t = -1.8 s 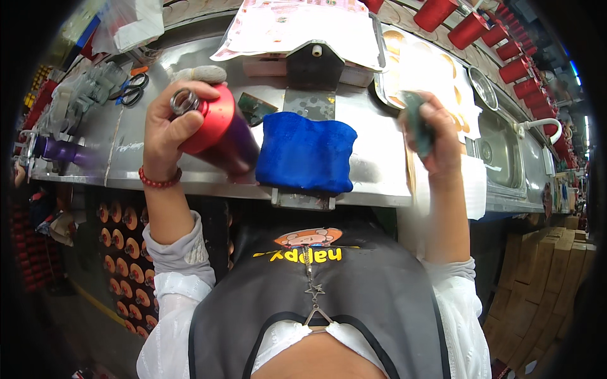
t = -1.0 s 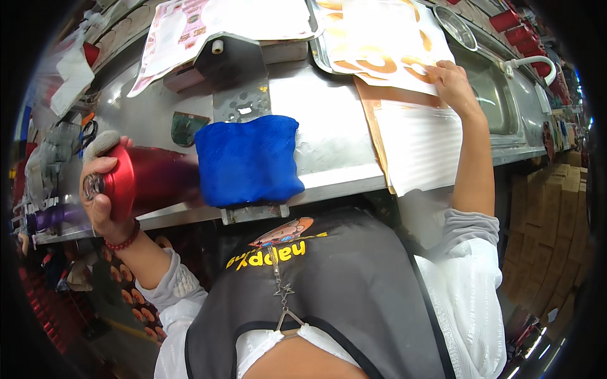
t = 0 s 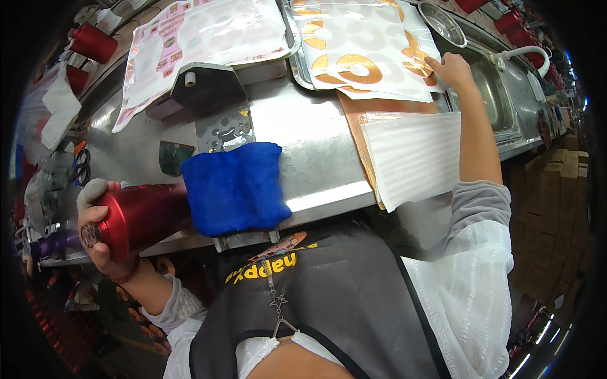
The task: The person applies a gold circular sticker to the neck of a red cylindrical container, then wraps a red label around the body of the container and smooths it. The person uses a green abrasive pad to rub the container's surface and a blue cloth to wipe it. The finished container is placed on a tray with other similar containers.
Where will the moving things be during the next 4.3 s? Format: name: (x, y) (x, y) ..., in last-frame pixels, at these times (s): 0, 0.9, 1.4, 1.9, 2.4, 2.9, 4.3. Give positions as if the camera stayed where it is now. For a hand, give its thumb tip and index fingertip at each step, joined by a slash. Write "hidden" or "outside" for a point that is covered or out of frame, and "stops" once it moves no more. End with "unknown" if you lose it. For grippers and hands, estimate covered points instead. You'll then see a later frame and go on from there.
red cylindrical bottle: (140, 217) (137, 217) (125, 240) (128, 225) (128, 235) (135, 213) (131, 215)
gold ring sticker: (420, 64) outside (350, 26) (96, 126) (128, 221) (133, 204) (127, 209)
green scraper pad: hidden (392, 16) (331, 25) (137, 136) hidden hidden hidden
left hand: (98, 251)/(102, 207) (103, 252)/(108, 207) (107, 247)/(113, 190) (152, 244)/(100, 195) (118, 248)/(103, 202) (120, 239)/(104, 194) (125, 240)/(105, 187)
right hand: (428, 64)/(444, 62) outside/(367, 4) (355, 10)/(363, 16) (88, 94)/(92, 98) (126, 189)/(139, 191) (145, 191)/(138, 159) (128, 214)/(125, 167)

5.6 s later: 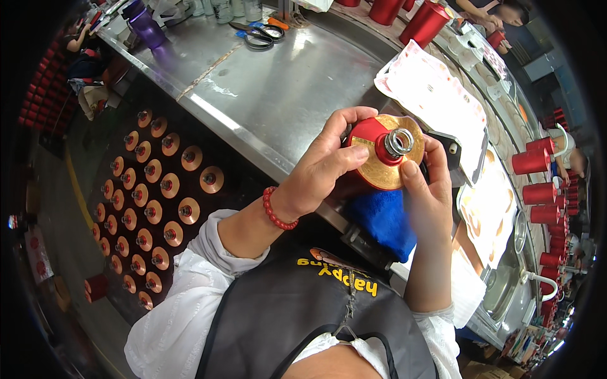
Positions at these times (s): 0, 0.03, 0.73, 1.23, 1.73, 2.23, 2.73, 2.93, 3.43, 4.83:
left hand: (364, 146)/(374, 115) (364, 144)/(374, 115) (375, 164)/(373, 113) (376, 161)/(379, 114) (366, 147)/(378, 113) (371, 153)/(380, 115) (369, 146)/(380, 113) (370, 143)/(380, 114) (379, 171)/(378, 113) (364, 193)/(378, 179)
right hand: (403, 162)/(405, 137) (403, 161)/(405, 137) (404, 166)/(407, 135) (397, 172)/(407, 136) (398, 169)/(406, 136) (407, 160)/(407, 135) (406, 159)/(406, 136) (406, 159)/(406, 136) (391, 176)/(406, 134) (401, 164)/(406, 140)

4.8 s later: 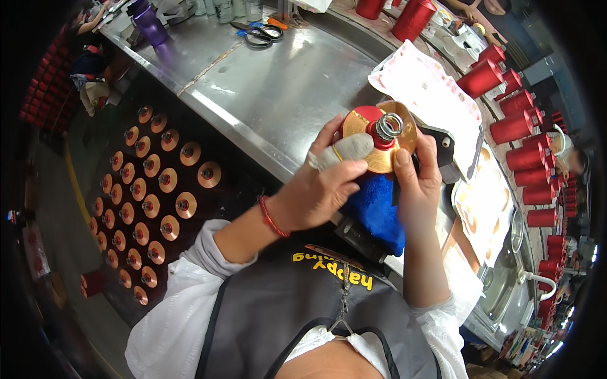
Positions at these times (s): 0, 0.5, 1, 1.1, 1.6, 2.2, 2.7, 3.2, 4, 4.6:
gold ring sticker: (381, 144) (379, 144) (380, 139) (378, 141) (375, 142) (377, 139) (375, 145) (376, 145) (373, 146) (369, 140)
left hand: (358, 181)/(370, 164) (364, 183)/(378, 177) (370, 189)/(381, 179) (364, 182)/(372, 172) (362, 183)/(380, 182) (371, 191)/(382, 184) (367, 157)/(351, 121) (381, 182)/(359, 137) (371, 168)/(351, 120) (354, 155)/(346, 111)
right hand: (393, 152)/(398, 131) (403, 140)/(400, 131) (394, 155)/(399, 136) (395, 159)/(400, 140) (402, 143)/(401, 135) (397, 151)/(405, 147) (397, 147)/(400, 145) (398, 148)/(402, 148) (390, 143)/(393, 123) (378, 150)/(393, 118)

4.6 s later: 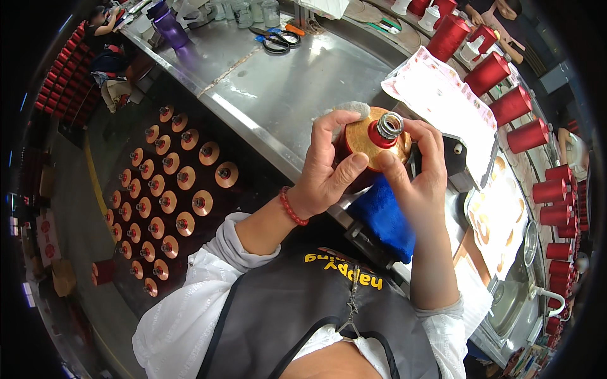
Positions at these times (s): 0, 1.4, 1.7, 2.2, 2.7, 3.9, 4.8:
left hand: (361, 158)/(354, 115) (381, 186)/(367, 116) (378, 167)/(364, 134) (357, 160)/(360, 142) (364, 161)/(369, 137) (375, 155)/(373, 116) (352, 132)/(371, 114)
right hand: (385, 154)/(401, 122) (403, 163)/(404, 144) (406, 161)/(406, 143) (382, 190)/(388, 153) (393, 185)/(405, 149) (395, 189)/(404, 151) (396, 189)/(390, 157)

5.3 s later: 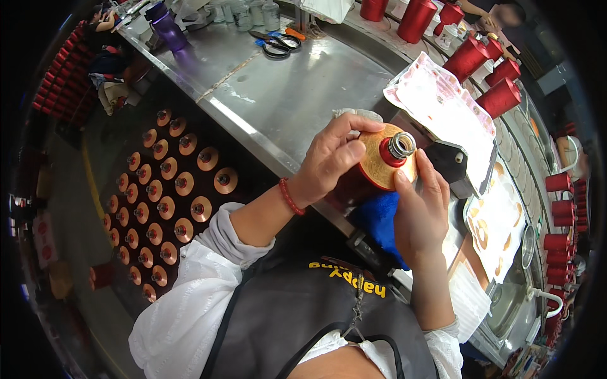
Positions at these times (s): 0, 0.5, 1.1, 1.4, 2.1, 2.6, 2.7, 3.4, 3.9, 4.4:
green scraper pad: hidden hidden (421, 194) (446, 206) (428, 177) (440, 141) (422, 140) (425, 120) (401, 111) (402, 108)
left hand: (367, 149)/(378, 125) (377, 164)/(379, 127) (381, 202)/(392, 201) (382, 220)/(381, 186) (385, 203)/(364, 117) (376, 200)/(370, 111) (382, 199)/(372, 114) (376, 186)/(378, 122) (381, 186)/(388, 126) (385, 184)/(388, 125)
right hand: (403, 201)/(396, 173) (402, 196)/(401, 170) (414, 199)/(419, 170) (425, 200)/(437, 173) (427, 170)/(433, 160) (431, 124)/(436, 114) (427, 122)/(432, 113) (414, 105)/(419, 95) (401, 100)/(405, 93) (396, 104)/(400, 94)

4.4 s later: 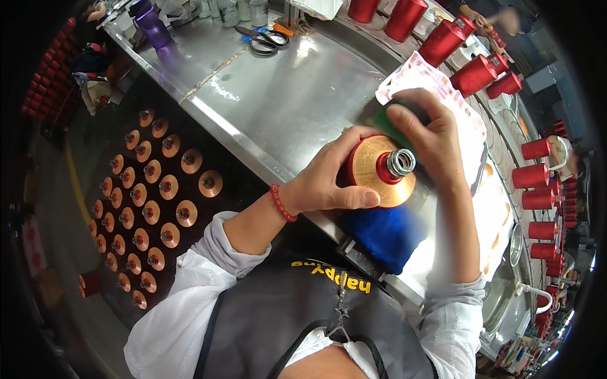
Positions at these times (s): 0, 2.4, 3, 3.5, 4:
gold ring sticker: (381, 173) (376, 158) (378, 158) (373, 161) (368, 161)
green scraper pad: (396, 119) (402, 181) (439, 183) hidden hidden
left hand: (377, 203)/(380, 137) (367, 186)/(361, 120) (370, 158)/(367, 110) (350, 159)/(350, 112) (374, 213)/(388, 205)
right hand: (390, 116)/(394, 104) (400, 206)/(406, 195) (442, 177)/(447, 159) (358, 202)/(395, 132) (354, 196)/(393, 143)

